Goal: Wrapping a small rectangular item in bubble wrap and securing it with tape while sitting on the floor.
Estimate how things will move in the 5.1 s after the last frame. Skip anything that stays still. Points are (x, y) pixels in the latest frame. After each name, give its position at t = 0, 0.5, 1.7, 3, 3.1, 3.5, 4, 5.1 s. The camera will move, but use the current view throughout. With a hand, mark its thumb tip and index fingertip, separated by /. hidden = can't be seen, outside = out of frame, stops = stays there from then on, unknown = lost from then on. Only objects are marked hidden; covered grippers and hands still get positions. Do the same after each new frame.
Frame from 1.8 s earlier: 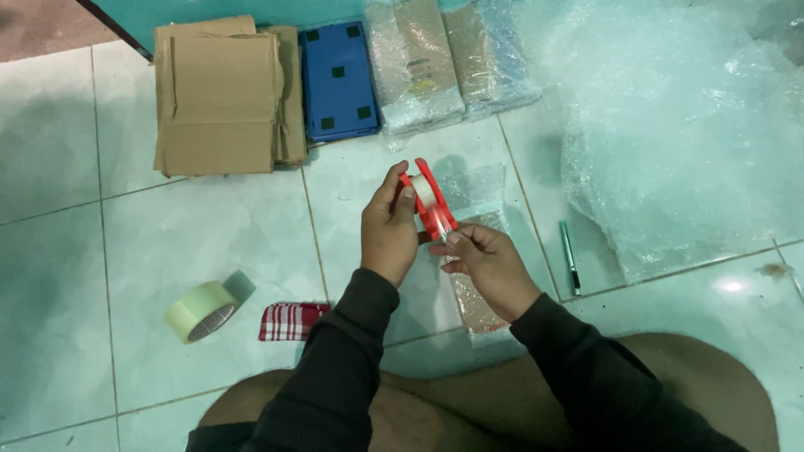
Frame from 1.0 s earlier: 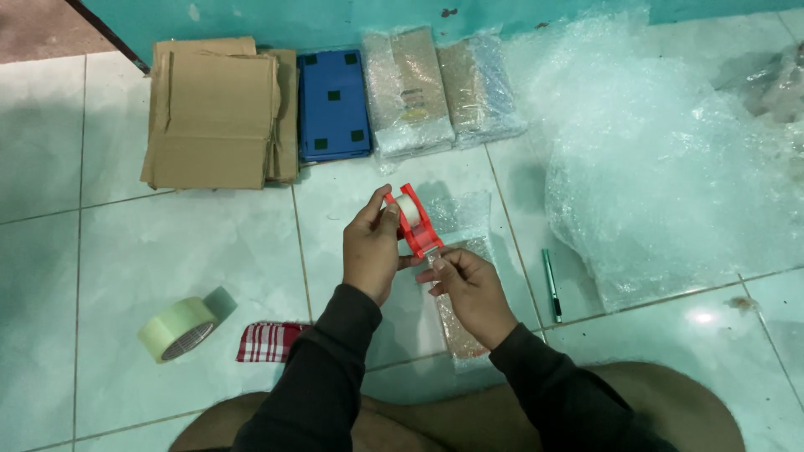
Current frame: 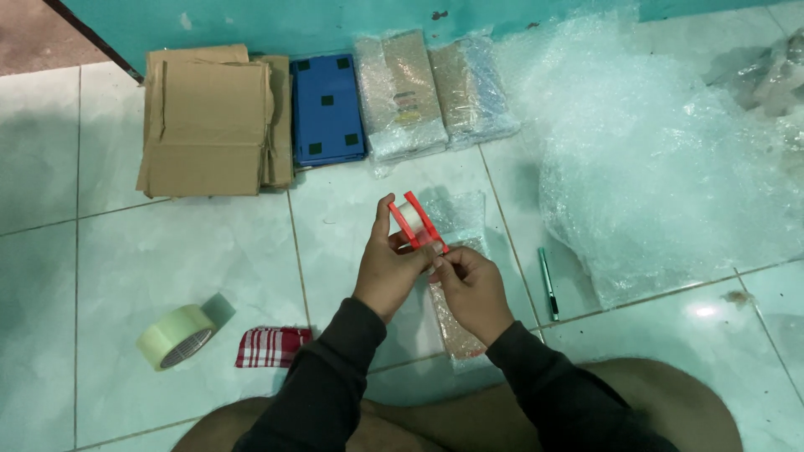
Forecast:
red tape dispenser: (416, 223) (406, 231) (324, 253) stops
bubble-wrapped brown rectangular item: (462, 289) (462, 289) (457, 286) (455, 321) (453, 319) (454, 335) (432, 336) (476, 325)
left hand: (439, 245)/(385, 198) (433, 252)/(382, 209) (436, 249)/(391, 214) (419, 282)/(422, 262) (416, 278)/(422, 258) (417, 280)/(410, 271) (383, 296)/(374, 303) (432, 328)/(440, 272)
right hand: (437, 260)/(435, 270) (430, 268)/(438, 270) (482, 266)/(513, 178) (488, 273)/(516, 190) (488, 274)/(519, 190) (484, 288)/(540, 197) (508, 296)/(543, 204) (515, 295)/(533, 169)

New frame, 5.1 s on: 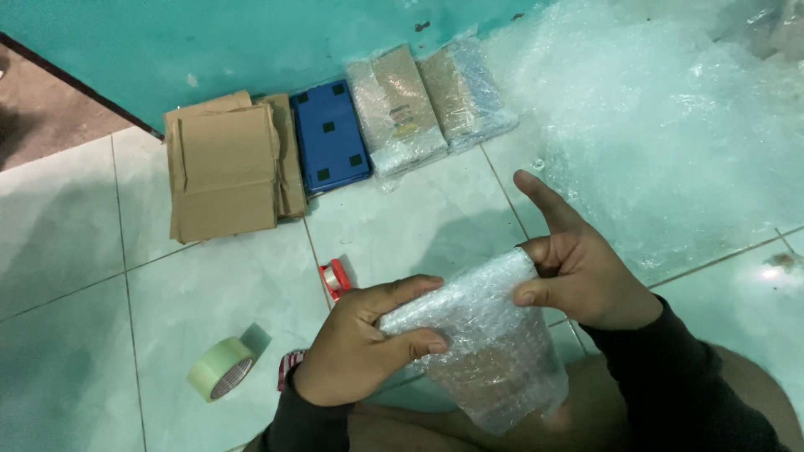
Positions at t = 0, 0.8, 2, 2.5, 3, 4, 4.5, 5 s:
bubble-wrapped brown rectangular item: (484, 339) (495, 355) (458, 318) (450, 315) (448, 321) (443, 314) (453, 311) (462, 310)
left hand: (438, 348)/(442, 290) (471, 347)/(465, 279) (429, 307)/(428, 279) (432, 307)/(429, 273) (435, 307)/(430, 276) (433, 303)/(433, 279) (430, 299)/(431, 276) (432, 299)/(416, 259)
right hand: (518, 304)/(518, 176) (492, 325)/(484, 191) (510, 298)/(504, 299) (484, 325)/(471, 310) (471, 320)/(473, 267) (456, 299)/(469, 257) (455, 291)/(479, 243) (466, 283)/(459, 262)

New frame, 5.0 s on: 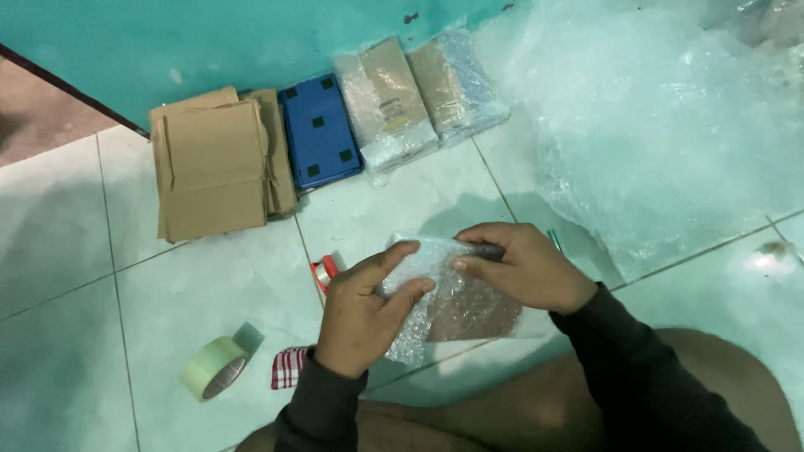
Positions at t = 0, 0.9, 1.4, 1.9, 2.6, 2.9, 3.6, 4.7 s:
red tape dispenser: (324, 272) (335, 273) (398, 251) (396, 240) (411, 247) (396, 247) (391, 251) (395, 245)
bubble-wrapped brown rectangular item: (459, 298) (484, 257) (487, 242) stops
left hand: (427, 287)/(409, 246) (338, 262)/(321, 258) (401, 245)/(371, 233) (425, 242)/(392, 213) (401, 238)/(399, 209) (385, 229)/(383, 201) (376, 226)/(375, 205) (435, 265)/(374, 215)
right hand: (462, 269)/(455, 248) (505, 228)/(515, 210) (417, 300)/(426, 268) (436, 270)/(437, 268) (442, 270)/(441, 287) (438, 277)/(440, 298) (438, 282)/(444, 305) (435, 277)/(440, 292)

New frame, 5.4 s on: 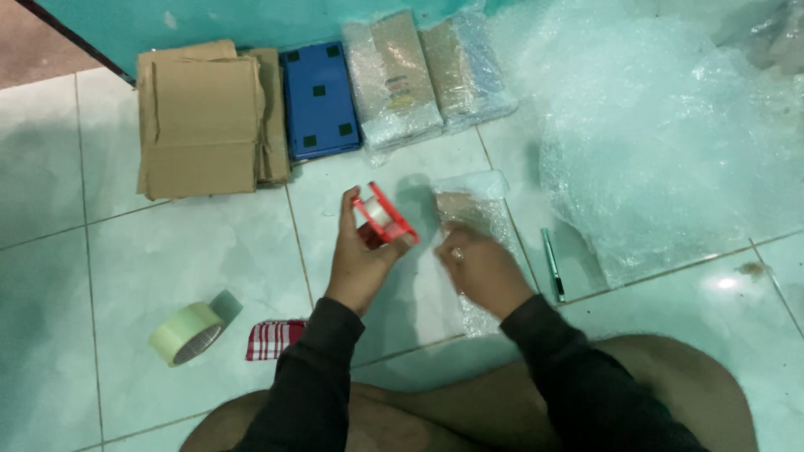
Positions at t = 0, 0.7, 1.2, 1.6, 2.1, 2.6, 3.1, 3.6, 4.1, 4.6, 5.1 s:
red tape dispenser: (384, 217) (331, 259) stops
bubble-wrapped brown rectangular item: (481, 239) (459, 239) (452, 248) (440, 242) (450, 242) (447, 237) stops
left hand: (411, 236)/(354, 191) (358, 238)/(298, 229) (384, 251)/(380, 210) (400, 268)/(410, 243) (407, 268)/(416, 246) (413, 265)/(416, 232) (414, 269)/(418, 233) (417, 275)/(424, 238) (425, 280)/(435, 247) (424, 278)/(434, 250) (421, 281)/(436, 260)
right hand: (442, 249)/(450, 242) (484, 223)/(533, 183) (494, 240)/(545, 155) (465, 288)/(462, 240) (463, 268)/(462, 240) (455, 278)/(445, 278) (447, 287)/(440, 265) (442, 274)/(470, 254) (441, 265)/(464, 249) (447, 271)/(469, 249) (439, 269)/(466, 250)

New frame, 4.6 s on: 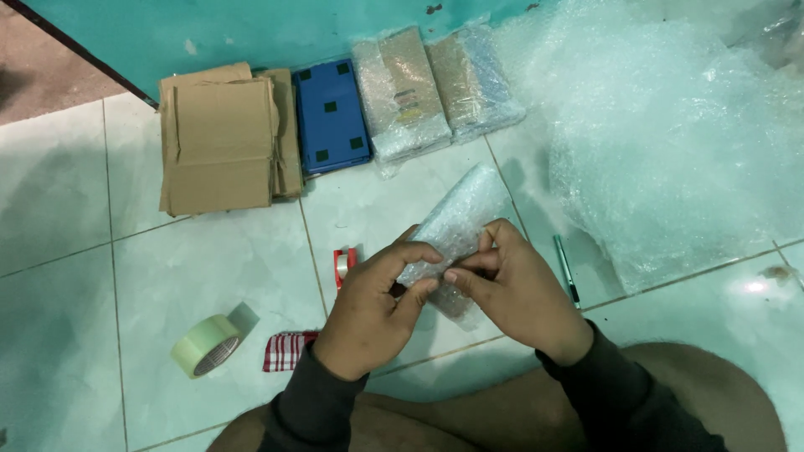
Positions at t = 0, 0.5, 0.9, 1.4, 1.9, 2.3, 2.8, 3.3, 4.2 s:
red tape dispenser: (344, 267) (344, 267) (344, 267) (344, 267) (344, 267) (344, 267) (354, 280) (410, 244) (382, 247)
bubble-wrapped brown rectangular item: (457, 245) (453, 245) (446, 244) (397, 188) (491, 208) (475, 257) (475, 246) stops
left hand: (430, 288)/(439, 261) (427, 291)/(442, 270) (412, 277)/(416, 254) (350, 230)/(316, 228) (421, 265)/(370, 243) (362, 265)/(333, 249) (354, 256)/(335, 252) (406, 236)/(376, 222) (400, 226)/(391, 199)
right hand: (454, 280)/(476, 258) (447, 279)/(474, 260) (432, 270)/(485, 252) (464, 250)/(452, 264) (522, 232)/(518, 191) (507, 244)/(508, 224) (438, 298)/(439, 278) (417, 298)/(429, 268) (439, 269)/(436, 286)

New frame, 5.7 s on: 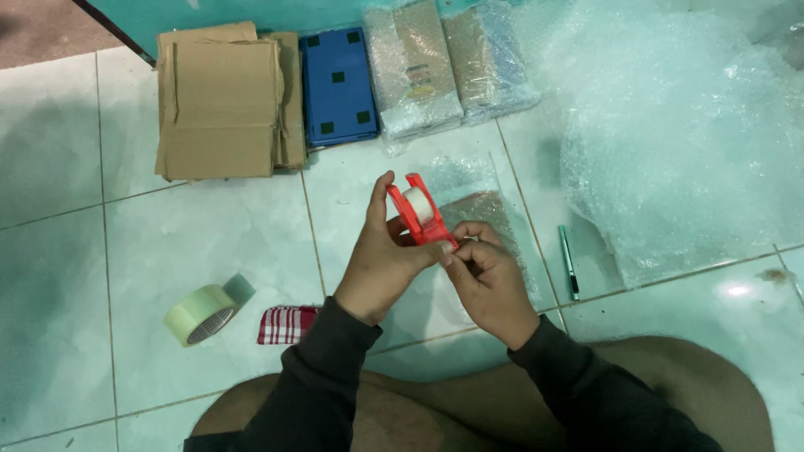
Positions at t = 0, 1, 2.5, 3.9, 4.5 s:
red tape dispenser: (422, 213) (378, 217) (357, 260) stops
bubble-wrapped brown rectangular item: (480, 223) (480, 223) (473, 281) (490, 321) (479, 328)
left hand: (451, 247)/(387, 180) (404, 234)/(353, 194) (453, 264)/(445, 269) (409, 338)/(444, 345) (441, 340)/(456, 350)
right hand: (443, 259)/(450, 273) (481, 224)/(506, 208) (525, 248)/(561, 145) (520, 292)/(507, 190) (510, 340)/(494, 207)

